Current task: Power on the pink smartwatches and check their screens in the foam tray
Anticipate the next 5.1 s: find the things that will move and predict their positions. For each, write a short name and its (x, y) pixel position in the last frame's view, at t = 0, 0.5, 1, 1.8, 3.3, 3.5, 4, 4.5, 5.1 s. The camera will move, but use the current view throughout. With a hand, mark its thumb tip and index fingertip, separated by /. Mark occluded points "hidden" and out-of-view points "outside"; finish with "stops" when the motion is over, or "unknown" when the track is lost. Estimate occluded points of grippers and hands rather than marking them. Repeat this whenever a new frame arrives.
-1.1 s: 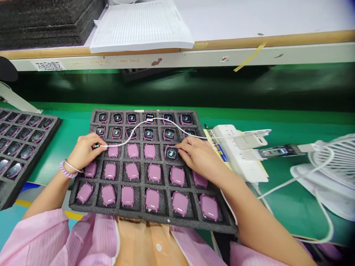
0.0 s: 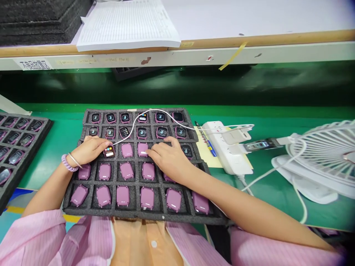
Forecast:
white charging cable: (145, 112) (146, 111) (152, 107) (158, 107) (145, 144) (149, 139) (143, 131) (147, 131) (144, 133)
white charging cable with USB tester: (266, 174) (264, 171) (262, 170) (265, 168) (266, 188) (265, 184) (272, 186) (268, 196) (262, 196)
pink smartwatch: (84, 172) (84, 172) hidden hidden (84, 172) (83, 171) (84, 165) (86, 172) (84, 173)
left hand: (110, 144)/(111, 148) (110, 143)/(110, 144) (130, 154)/(131, 148) (126, 142)/(129, 146) (84, 177)/(85, 178) (86, 175)/(86, 167) (84, 159)/(85, 158) (89, 166)/(91, 163) (87, 165)/(91, 166)
right hand: (154, 151)/(148, 155) (150, 144)/(148, 148) (151, 145)/(148, 149) (150, 146)/(149, 150) (199, 168)/(192, 167) (199, 166)/(192, 167) (204, 165)/(196, 167) (184, 180)/(178, 183) (178, 170)/(174, 171)

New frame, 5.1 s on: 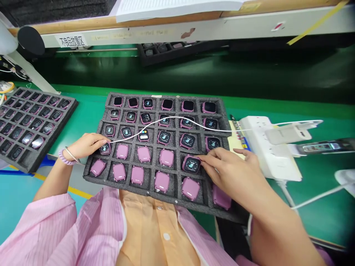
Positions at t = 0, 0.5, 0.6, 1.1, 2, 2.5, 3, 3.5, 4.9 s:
white charging cable: (169, 117) (180, 113) (179, 112) (183, 105) (181, 107) (188, 103) (197, 102) (197, 102) (182, 154)
white charging cable with USB tester: (313, 197) (324, 194) (314, 194) (327, 192) (307, 193) (313, 195) (316, 197) stops
pink smartwatch: (122, 151) (124, 150) (124, 151) (122, 144) (125, 152) hidden hidden hidden (124, 149)
left hand: (108, 141)/(110, 145) (123, 153)/(126, 153) (124, 155)/(129, 150) (125, 137)/(125, 139) (128, 145)/(126, 150) (148, 159)/(149, 154) (146, 145)/(143, 148) (146, 147)/(143, 152) (99, 166)/(98, 166)
right hand: (203, 158)/(195, 161) (206, 156)/(199, 162) (207, 156)/(199, 162) (207, 151)/(200, 158) (177, 152)/(173, 155) (176, 152)/(173, 155) (177, 152)/(174, 155) (188, 148)/(184, 154) (237, 200)/(226, 194)

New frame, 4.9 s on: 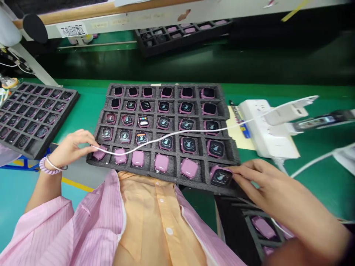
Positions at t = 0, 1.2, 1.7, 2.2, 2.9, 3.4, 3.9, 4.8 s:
white charging cable: (180, 132) (177, 114) (176, 117) (185, 108) (183, 105) (183, 104) (192, 104) (189, 101)
white charging cable with USB tester: (311, 163) (314, 181) (295, 175) (306, 166) (303, 172) (308, 168) (315, 170) (297, 164)
pink smartwatch: (189, 168) (190, 167) (192, 170) (191, 168) (192, 168) (192, 167) (197, 161) (197, 161)
left hand: (101, 147)/(100, 149) (102, 147)/(106, 145) (102, 147)/(103, 149) (124, 158)/(123, 155) (123, 150)/(126, 153) (129, 150)/(129, 151) (140, 158)/(142, 154) (143, 152)/(142, 158)
right hand: (235, 174)/(224, 173) (206, 175)/(198, 180) (203, 163)/(197, 166) (206, 161)/(199, 165) (206, 159)/(198, 163) (205, 158)/(197, 163) (221, 148)/(215, 155) (179, 156)/(172, 160)

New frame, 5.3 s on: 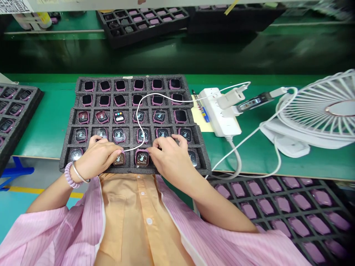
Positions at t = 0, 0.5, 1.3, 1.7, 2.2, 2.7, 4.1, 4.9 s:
white charging cable: (158, 94) (154, 92) (147, 83) stops
white charging cable with USB tester: (241, 143) (253, 138) (269, 150) (271, 148) (262, 126) (266, 118) (243, 141) (243, 140)
pink smartwatch: (169, 151) (169, 151) (159, 176) (150, 158) (79, 123) (80, 120) (94, 123) (96, 122)
left hand: (120, 150)/(122, 156) (108, 137)/(113, 134) (157, 183)/(164, 171) (140, 161)/(153, 154) (69, 119)/(87, 117) (76, 117)/(87, 113) (88, 117)/(101, 119) (90, 117)/(101, 118)
right hand: (153, 149)/(149, 154) (187, 135)/(181, 135) (158, 179)/(157, 169) (156, 161)/(150, 151) (213, 117)/(209, 121) (216, 112)/(210, 115) (192, 125)/(191, 124) (192, 126)/(191, 125)

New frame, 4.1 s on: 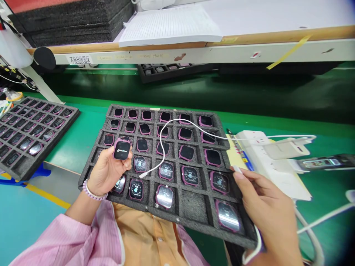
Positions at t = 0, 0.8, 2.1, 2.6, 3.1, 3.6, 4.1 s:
white charging cable: (179, 120) (179, 120) (179, 120) (180, 116) (208, 146) (211, 134) outside
white charging cable with USB tester: (322, 218) (322, 217) hidden (336, 207) (322, 226) (284, 253) (303, 260)
pink smartwatch: (122, 150) (124, 150) (129, 143) (131, 145) (133, 146) (151, 162) (171, 195)
left hand: (119, 145)/(128, 147) (120, 145)/(129, 146) (126, 139)/(132, 142) (130, 141)/(135, 143) (132, 143)/(134, 143) (149, 161)/(147, 156) (174, 197)/(166, 181)

